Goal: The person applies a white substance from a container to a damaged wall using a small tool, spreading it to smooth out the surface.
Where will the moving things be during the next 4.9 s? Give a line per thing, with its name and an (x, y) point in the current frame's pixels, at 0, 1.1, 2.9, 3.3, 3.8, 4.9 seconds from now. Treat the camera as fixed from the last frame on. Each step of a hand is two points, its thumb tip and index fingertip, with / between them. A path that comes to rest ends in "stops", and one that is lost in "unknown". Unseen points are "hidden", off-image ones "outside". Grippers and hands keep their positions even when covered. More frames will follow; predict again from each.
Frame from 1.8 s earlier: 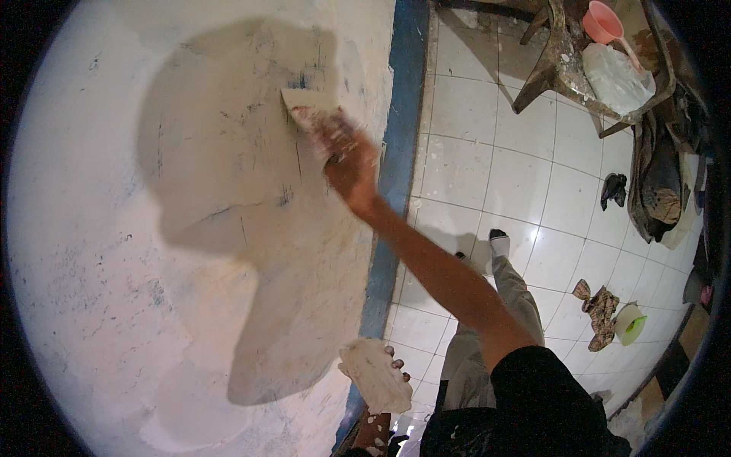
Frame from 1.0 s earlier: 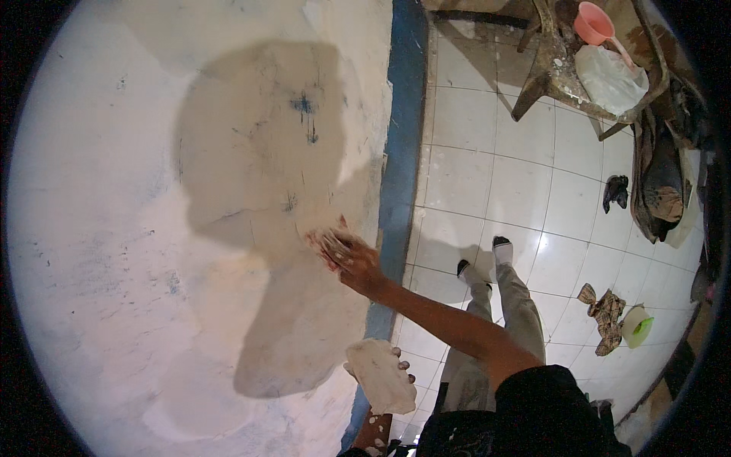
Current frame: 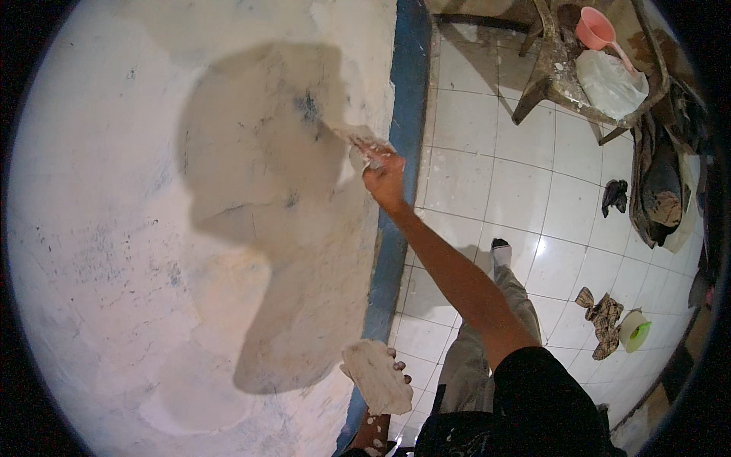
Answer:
red plaster-covered scraper: (359, 141) (364, 176) (354, 218) (339, 172) (370, 117) (369, 137)
right hand: (372, 171)/(363, 149) (375, 204)/(365, 177) (374, 223)/(365, 207) (356, 194)/(348, 179) (386, 147)/(381, 126) (380, 177)/(371, 156)

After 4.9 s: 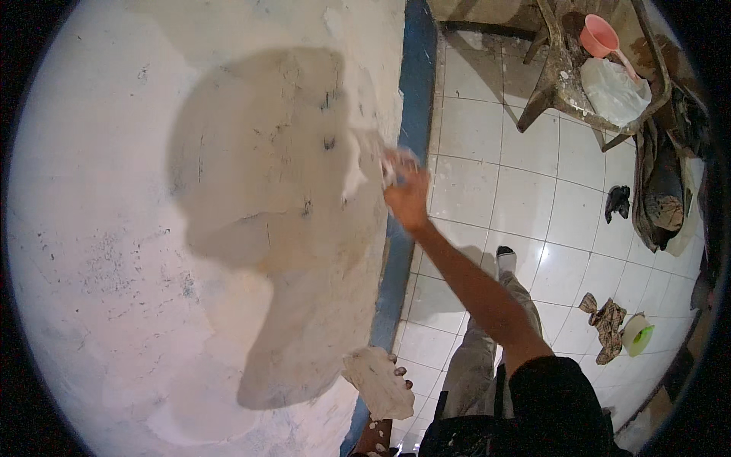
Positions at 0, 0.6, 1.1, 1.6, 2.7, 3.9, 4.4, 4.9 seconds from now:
red plaster-covered scraper: (378, 151) (350, 243) (363, 225) (351, 190) (344, 119) (346, 126) (372, 170) (373, 198)
right hand: (389, 191)/(380, 170) (369, 252)/(356, 240) (376, 244)/(367, 219) (368, 218)/(359, 201) (365, 168)/(358, 153) (373, 171)/(358, 140) (394, 194)/(380, 173) (381, 224)/(375, 202)

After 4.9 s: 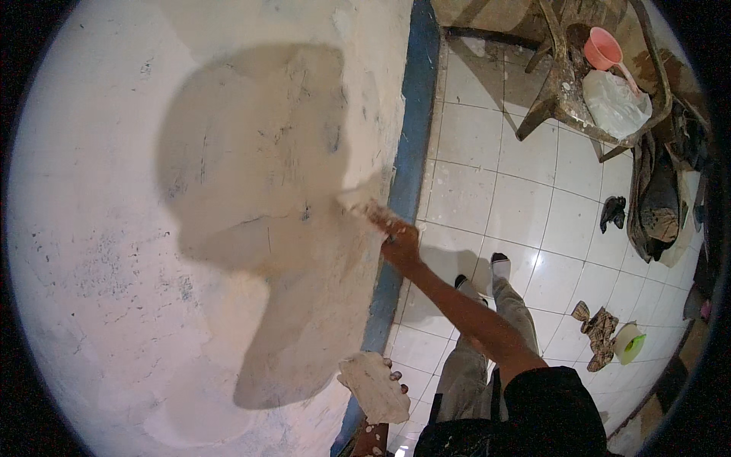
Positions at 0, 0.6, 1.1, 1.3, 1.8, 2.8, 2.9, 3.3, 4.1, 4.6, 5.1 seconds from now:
red plaster-covered scraper: (364, 208) (321, 221) (300, 248) (357, 192) (327, 268) (352, 123) (326, 179) (380, 111) (321, 174) (374, 147) (388, 167)
left hand: (340, 383)/(373, 366) (338, 381)/(372, 363) (339, 383)/(372, 367) (338, 381)/(372, 363) (350, 378)/(373, 366) stops
right hand: (372, 233)/(366, 211) (338, 251)/(331, 219) (316, 277)/(302, 248) (362, 227)/(357, 195) (347, 288)/(333, 263) (352, 165)/(359, 136) (341, 221)/(340, 195) (381, 150)/(382, 127) (336, 213)/(332, 193) (370, 183)/(378, 162) (393, 194)/(394, 182)

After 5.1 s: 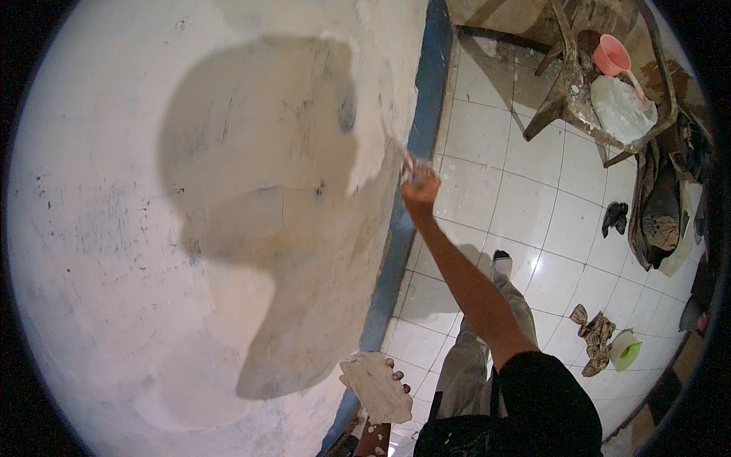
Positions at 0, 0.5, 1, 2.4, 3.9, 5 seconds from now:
red plaster-covered scraper: (401, 153) (402, 220) (367, 208) (389, 171) (334, 260) (307, 273)
right hand: (404, 182)/(406, 169) (401, 231)/(397, 219) (380, 229)/(379, 217) (383, 205)/(387, 187) (358, 279)/(343, 255) (336, 298)/(318, 277)

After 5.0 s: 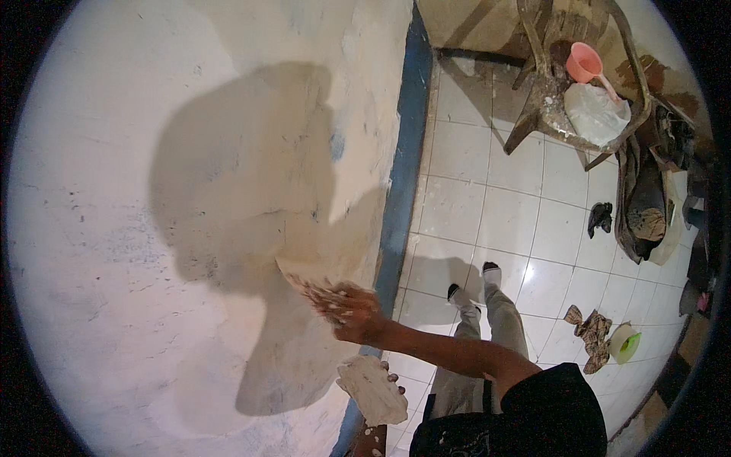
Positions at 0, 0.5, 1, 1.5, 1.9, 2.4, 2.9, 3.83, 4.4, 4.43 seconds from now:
red plaster-covered scraper: (308, 283) (375, 141) (421, 312) (492, 399) (503, 369) (514, 349) (513, 322) (489, 337) (603, 327) (604, 323)
rectangular plastic putty container: (372, 390) (369, 399) (371, 416) (409, 361) (444, 354) (493, 334) (498, 321) (465, 290) (442, 268) (441, 268)
left hand: (344, 381)/(370, 366) (347, 385)/(370, 370) (335, 413)/(351, 391) (342, 363)/(375, 315) (369, 357)/(415, 303) (423, 335)/(467, 278) (443, 314)/(477, 271) unknown
right hand: (335, 306)/(318, 286) (379, 166)/(381, 149) (435, 305)/(427, 298) (520, 403)/(523, 370) (532, 362)/(527, 343) (541, 337)/(524, 330) (532, 299)/(516, 293) (524, 345)/(518, 322) (632, 340)/(625, 319) (632, 334)/(623, 313)

